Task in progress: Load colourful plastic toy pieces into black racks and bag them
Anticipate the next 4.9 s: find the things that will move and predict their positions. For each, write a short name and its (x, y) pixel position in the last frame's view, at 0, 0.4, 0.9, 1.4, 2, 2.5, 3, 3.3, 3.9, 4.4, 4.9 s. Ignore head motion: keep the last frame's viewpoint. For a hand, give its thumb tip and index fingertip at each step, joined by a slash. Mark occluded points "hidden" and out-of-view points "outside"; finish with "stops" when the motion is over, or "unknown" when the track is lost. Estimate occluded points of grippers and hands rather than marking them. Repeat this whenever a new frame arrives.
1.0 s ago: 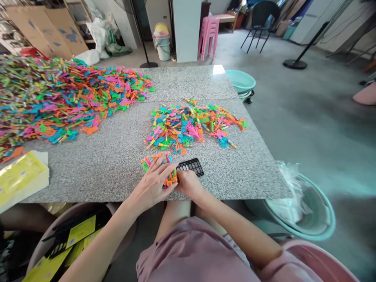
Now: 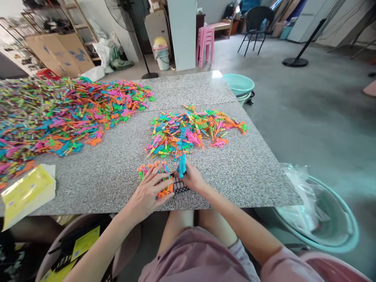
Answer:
blue toy piece: (182, 165) (178, 162) (170, 167) (165, 170) (165, 170) (165, 170) (165, 170) (165, 170) (165, 170) (165, 170) hidden
pink toy piece: (219, 143) (219, 143) (219, 143) (219, 143) (177, 172) hidden hidden hidden hidden hidden hidden
pink and orange toy piece: hidden hidden hidden hidden hidden hidden hidden (210, 127) (207, 148) (174, 169) (168, 173)
right hand: (179, 175)/(179, 171) (175, 174)/(174, 171) (171, 177)/(166, 174) (231, 144)/(223, 141) (176, 190)/(178, 184) (179, 192)/(176, 187) (204, 153)/(202, 150) (213, 132)/(211, 130) (210, 157)/(208, 157) (173, 175)/(169, 172) (181, 165)/(176, 157)

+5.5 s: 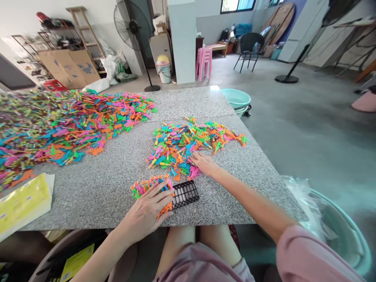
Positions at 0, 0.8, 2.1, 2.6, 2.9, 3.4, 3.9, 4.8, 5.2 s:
pink toy piece: (193, 171) (183, 193) (170, 197) (170, 197) hidden hidden hidden hidden hidden
blue and orange toy piece: hidden hidden (198, 175) (175, 180) (171, 182) hidden hidden hidden hidden
pink and blue toy piece: hidden hidden (203, 164) (203, 164) (203, 164) (205, 175) (183, 197) hidden hidden
green and blue toy piece: hidden hidden (185, 169) (185, 169) (185, 169) (185, 169) (185, 169) (185, 169) (203, 161)
right hand: (197, 162)/(192, 162) (178, 204)/(180, 203) (200, 186)/(199, 183) (177, 187)/(172, 186) (172, 188)/(167, 187) (212, 175)/(214, 175) (179, 207)/(181, 201) (188, 167)/(183, 166) (200, 173)/(200, 172)

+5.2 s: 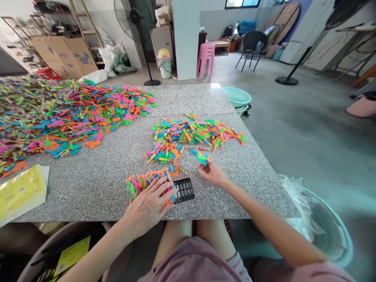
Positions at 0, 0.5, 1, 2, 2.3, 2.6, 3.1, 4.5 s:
green and blue toy piece: (203, 158) (188, 178) (172, 174) hidden hidden hidden hidden hidden
blue and orange toy piece: hidden hidden hidden (188, 170) (193, 183) (179, 189) hidden hidden
left hand: (172, 203)/(178, 192) (172, 203)/(177, 191) (173, 201)/(178, 192) (172, 202)/(176, 192) (173, 201)/(177, 192) (175, 202)/(179, 183) (174, 196)/(179, 188) (170, 199)/(177, 189)
right hand: (199, 169)/(199, 169) (182, 182)/(179, 178) (172, 184)/(168, 180) (193, 186)/(197, 181) (181, 199)/(184, 198) (179, 199)/(178, 196) (186, 161)/(180, 156) (174, 183)/(171, 180)

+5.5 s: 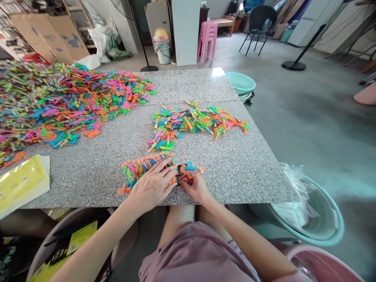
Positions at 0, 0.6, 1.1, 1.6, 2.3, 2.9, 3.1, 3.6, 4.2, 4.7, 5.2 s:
green and orange toy piece: hidden hidden (210, 148) (210, 143) (182, 160) (176, 158) (175, 163) hidden hidden hidden hidden
blue and orange toy piece: hidden hidden hidden (225, 148) (225, 148) (225, 148) (225, 148) (207, 155) (179, 175) (177, 173) (174, 176)
left hand: (173, 182)/(179, 172) (179, 180)/(180, 173) (178, 180)/(180, 173) (178, 183)/(179, 174) (179, 181)/(180, 172) (177, 179)/(181, 172) (176, 178)/(180, 172) (179, 179)/(183, 165) (179, 180)/(186, 161) (177, 177)/(183, 161) (173, 179)/(176, 172)
right hand: (182, 183)/(181, 183) (198, 159)/(196, 151) (212, 151)/(208, 150) (210, 145)/(207, 146) (179, 168)/(175, 165) (173, 168)/(169, 163) (190, 157)/(182, 153) (206, 163)/(206, 158) (183, 181)/(179, 179) (180, 179)/(176, 177) (200, 141)/(203, 137)

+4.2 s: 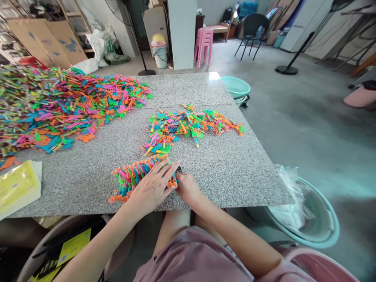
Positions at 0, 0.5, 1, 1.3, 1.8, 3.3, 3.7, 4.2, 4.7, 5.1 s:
green and orange toy piece: hidden hidden (199, 132) (196, 155) (170, 163) (166, 163) hidden hidden hidden hidden
green and orange toy piece: hidden hidden hidden hidden hidden (191, 157) (183, 170) (171, 180) stops
left hand: (174, 184)/(181, 166) (172, 182)/(177, 165) (168, 183)/(171, 176) (167, 189)/(171, 180) (167, 188)/(171, 178) (164, 186)/(171, 180) (165, 187)/(171, 180) (172, 183)/(175, 171) stops
right hand: (178, 185)/(174, 183) (176, 184)/(172, 181) (196, 144)/(199, 140) (189, 164)/(188, 161) (170, 169)/(168, 166) (185, 164)/(186, 164) (176, 185)/(176, 184) (174, 186)/(171, 177) (194, 154)/(197, 155) (190, 148)/(189, 152)

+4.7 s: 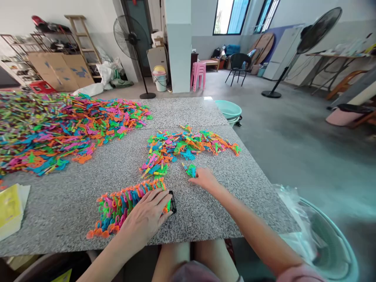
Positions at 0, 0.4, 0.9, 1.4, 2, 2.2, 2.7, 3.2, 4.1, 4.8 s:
black plastic rack: (137, 210) (137, 210) (137, 210) (137, 210) (137, 210) (137, 210) (137, 210) (137, 210) (137, 210) (195, 208)
green and blue toy piece: (190, 169) (192, 176) (176, 189) (166, 188) hidden hidden hidden hidden hidden hidden
blue toy piece: (188, 155) (188, 155) (188, 155) (188, 155) (191, 170) (183, 190) (171, 200) (170, 209) (170, 209) hidden
green and blue toy piece: hidden hidden hidden hidden hidden hidden hidden (196, 164) (179, 190) (231, 222)
left hand: (170, 209)/(173, 198) (171, 209)/(173, 198) (172, 211)/(172, 201) (169, 208)/(175, 199) (171, 209)/(173, 198) (171, 210)/(173, 198) (171, 209)/(174, 198) (170, 215)/(174, 203) (168, 220)/(174, 206) (214, 248)/(224, 239)
right hand: (193, 175)/(196, 175) (189, 168)/(187, 173) (169, 193)/(169, 186) (168, 191)/(163, 184) (191, 179)/(190, 175) (177, 206)/(178, 203) (175, 211)/(172, 206) (196, 173)/(193, 172) (174, 198)/(173, 194) (216, 221)/(215, 222)

